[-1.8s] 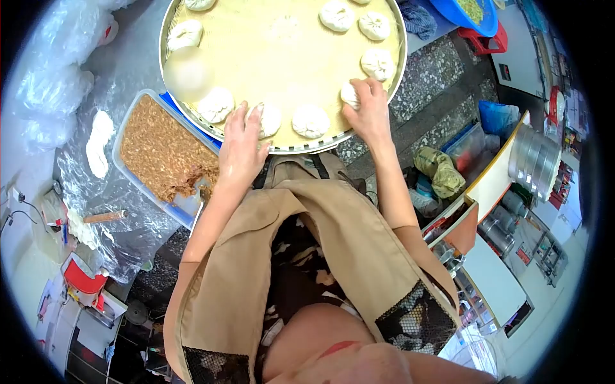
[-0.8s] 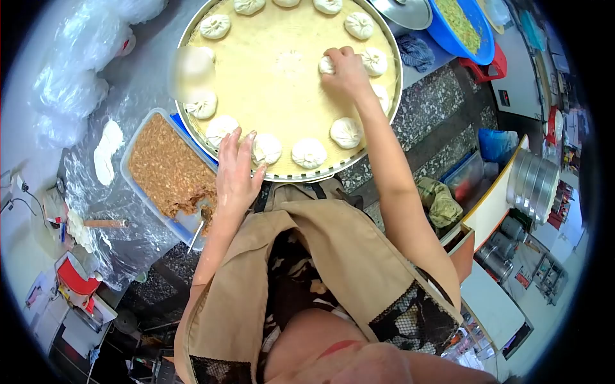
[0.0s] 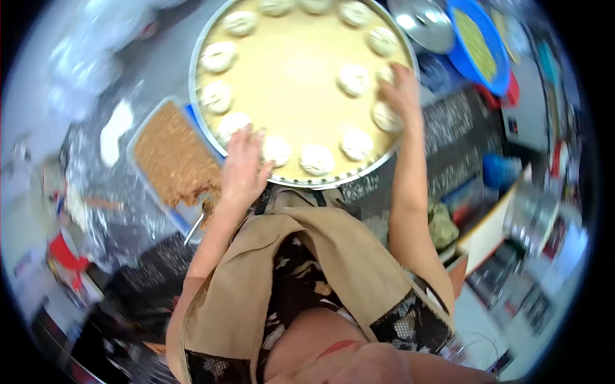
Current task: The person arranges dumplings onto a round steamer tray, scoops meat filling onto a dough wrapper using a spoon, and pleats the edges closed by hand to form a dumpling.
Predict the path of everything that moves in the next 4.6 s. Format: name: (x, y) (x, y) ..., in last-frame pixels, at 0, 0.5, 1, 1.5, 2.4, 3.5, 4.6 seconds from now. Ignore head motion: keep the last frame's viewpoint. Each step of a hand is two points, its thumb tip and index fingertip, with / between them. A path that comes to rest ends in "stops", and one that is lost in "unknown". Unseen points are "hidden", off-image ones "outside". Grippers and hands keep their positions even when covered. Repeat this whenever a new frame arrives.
round white dough wrapper: (110, 149) (110, 149) (110, 146) (110, 148) (104, 156) (132, 239) (135, 237)
metal spoon: hidden (198, 215) (198, 215) (198, 215) (198, 215) (202, 211) (202, 203)
left hand: (269, 163)/(263, 131) (125, 188)/(116, 184) (107, 146)/(104, 144) (110, 149)/(103, 142) (104, 157)/(101, 154) (118, 231)/(133, 221) (121, 229)/(136, 215)
right hand: (385, 81)/(393, 64) (220, 181)/(208, 165) (162, 249)/(159, 242) (167, 249)/(166, 243) (144, 250)/(144, 244) (187, 230)/(189, 227) (186, 217)/(187, 212)

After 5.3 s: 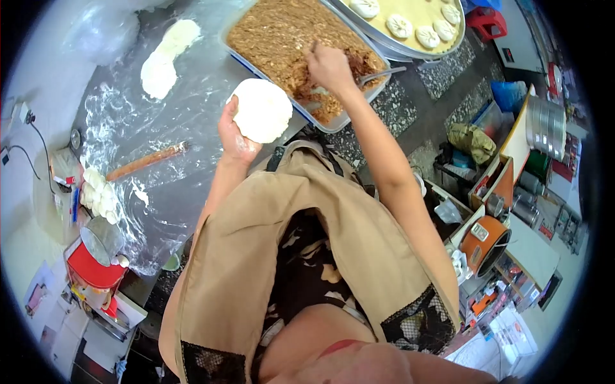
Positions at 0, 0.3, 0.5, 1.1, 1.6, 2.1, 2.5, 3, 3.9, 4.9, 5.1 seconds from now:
round white dough wrapper: (260, 110) (261, 105) (294, 90) (298, 90) (249, 95) (250, 92) (251, 100) (282, 87) (281, 113) (281, 125) (279, 121)
metal spoon: (339, 77) (347, 70) (340, 78) (321, 111) (336, 90) (321, 88) (333, 92) (308, 96) hidden hidden hidden
left hand: (233, 97)/(255, 86) (233, 92)/(257, 80) (263, 70)/(293, 62) (265, 69)/(298, 61) (228, 85)/(245, 74) (215, 79)/(243, 71) (218, 88)/(245, 78) (237, 71)/(278, 61) (282, 115)/(286, 92) (288, 129)/(294, 105) (271, 104)/(288, 94)
right hand: (303, 56)/(315, 63) (356, 60)/(345, 63) (360, 93)/(351, 86) (335, 127)/(332, 114) (339, 100)/(339, 90) (322, 88)/(322, 84) (339, 89)/(335, 90) (317, 128)/(312, 115) (310, 105)/(310, 104) (310, 109)/(311, 102) (310, 103)/(311, 93)

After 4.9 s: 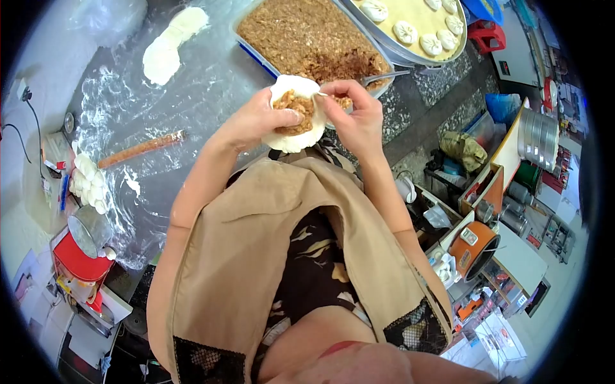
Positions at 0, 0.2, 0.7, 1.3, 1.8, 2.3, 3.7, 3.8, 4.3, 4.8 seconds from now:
round white dough wrapper: (294, 113) (292, 109) (288, 105) (286, 112) (286, 114) (284, 105) (282, 113) (283, 108) (293, 90) (301, 96)
left hand: (302, 117)/(306, 96) (287, 92)/(302, 84) (289, 88)/(297, 82) (281, 94)/(294, 88) (288, 95)/(288, 90) (265, 87)/(288, 66) (287, 88)/(297, 94) (289, 75)/(305, 82) (296, 85)/(305, 68) (304, 86)/(315, 79)
right hand: (324, 100)/(326, 93) (326, 94)/(327, 85) (317, 97)/(316, 86) (311, 102)/(315, 95) (309, 101)/(313, 94) (310, 92)/(310, 94) (304, 104)/(305, 94) (306, 104)/(310, 96) (320, 87)/(322, 80) (323, 102)/(326, 93)

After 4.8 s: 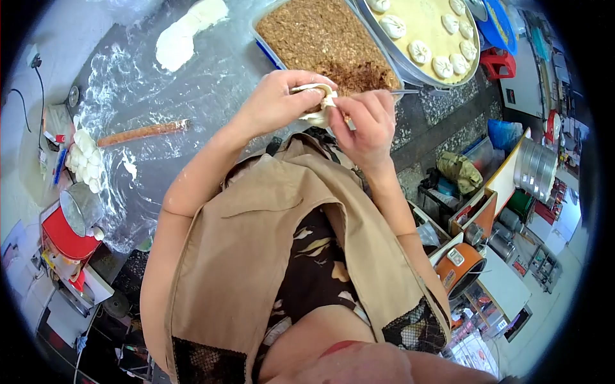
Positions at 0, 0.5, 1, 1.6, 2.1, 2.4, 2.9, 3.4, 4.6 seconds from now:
round white dough wrapper: (315, 104) (314, 108) (313, 115) (323, 114) (317, 107) (320, 110) (319, 120) (332, 111) (318, 128)
left hand: (319, 94)/(330, 88) (307, 100)/(309, 75) (316, 104)/(330, 102) (305, 96)/(330, 82) (317, 101)/(331, 89) (319, 102)/(336, 93) (320, 87)/(340, 99) (303, 76)/(345, 83) (331, 98)/(347, 115)
right hand: (335, 112)/(340, 104) (334, 111)/(340, 110) (332, 124)/(335, 117) (340, 119)/(348, 116) (332, 122)/(340, 114) (338, 118)/(343, 110) (339, 118)/(344, 113) (349, 118)/(355, 115) (332, 143)/(341, 128)

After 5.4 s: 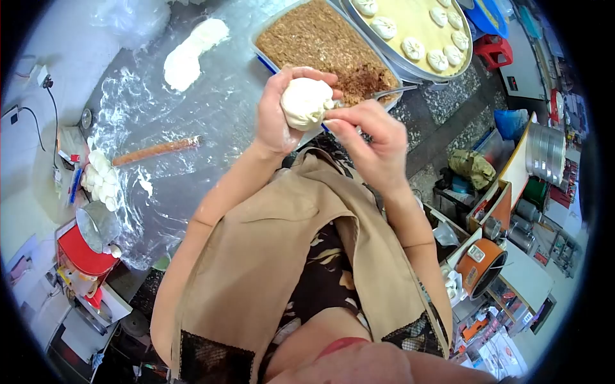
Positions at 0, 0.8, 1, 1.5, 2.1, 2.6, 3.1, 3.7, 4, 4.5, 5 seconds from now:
round white dough wrapper: (307, 103) (297, 113) (303, 116) (311, 112) (345, 54) (353, 39) (399, 23) (437, 25) (439, 29) (432, 32) (421, 37)
left hand: (287, 67)/(321, 75) (264, 84)/(311, 84) (280, 80)/(326, 89) (296, 79)/(336, 95) (308, 40)/(349, 51) (316, 38)/(351, 49) (352, 10)/(389, 33) (281, 11)/(306, 21) (266, 22)/(291, 27) (179, 72)/(170, 75) (177, 75)/(167, 76)
right hand: (330, 126)/(333, 117) (312, 130)/(320, 121) (320, 125)/(327, 120) (332, 142)/(334, 124) (350, 78)/(356, 50) (352, 70)/(360, 53) (384, 54)/(379, 26) (429, 28)/(439, 25) (427, 35)/(440, 29) (421, 27)/(437, 20) (354, 102)/(360, 92)

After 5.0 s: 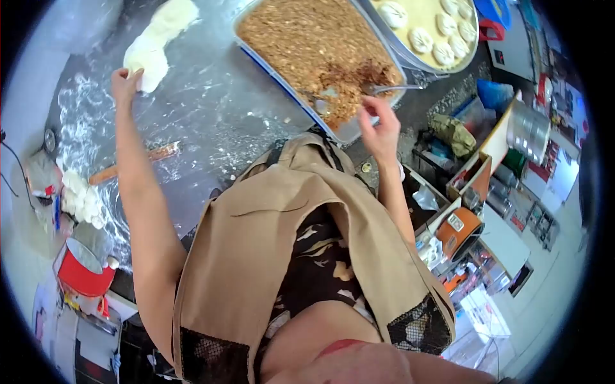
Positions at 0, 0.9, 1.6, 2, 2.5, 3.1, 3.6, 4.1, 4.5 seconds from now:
round white dough wrapper: (145, 65) (215, 71) (272, 96) (271, 110) (319, 109) (259, 122) (274, 118) (334, 104) (335, 103)
metal spoon: (313, 98) (345, 103) (331, 105) (363, 108) (342, 136) (351, 98) (354, 115) (352, 123) (380, 129)
left hand: (140, 69)/(128, 72) (152, 103)/(196, 47) (225, 88)/(275, 56) (244, 92)/(277, 79) (290, 82)/(326, 82) (223, 104)/(258, 95) (244, 96)/(278, 91) (306, 78)/(343, 75) (303, 73)/(351, 77)
right hand: (359, 110)/(365, 98) (349, 115)/(349, 110) (328, 104)/(326, 98) (373, 101)/(364, 104) (344, 160)/(347, 153) (354, 105)/(354, 102) (360, 113)/(356, 112) (352, 150)/(356, 141) (372, 162)/(382, 153)

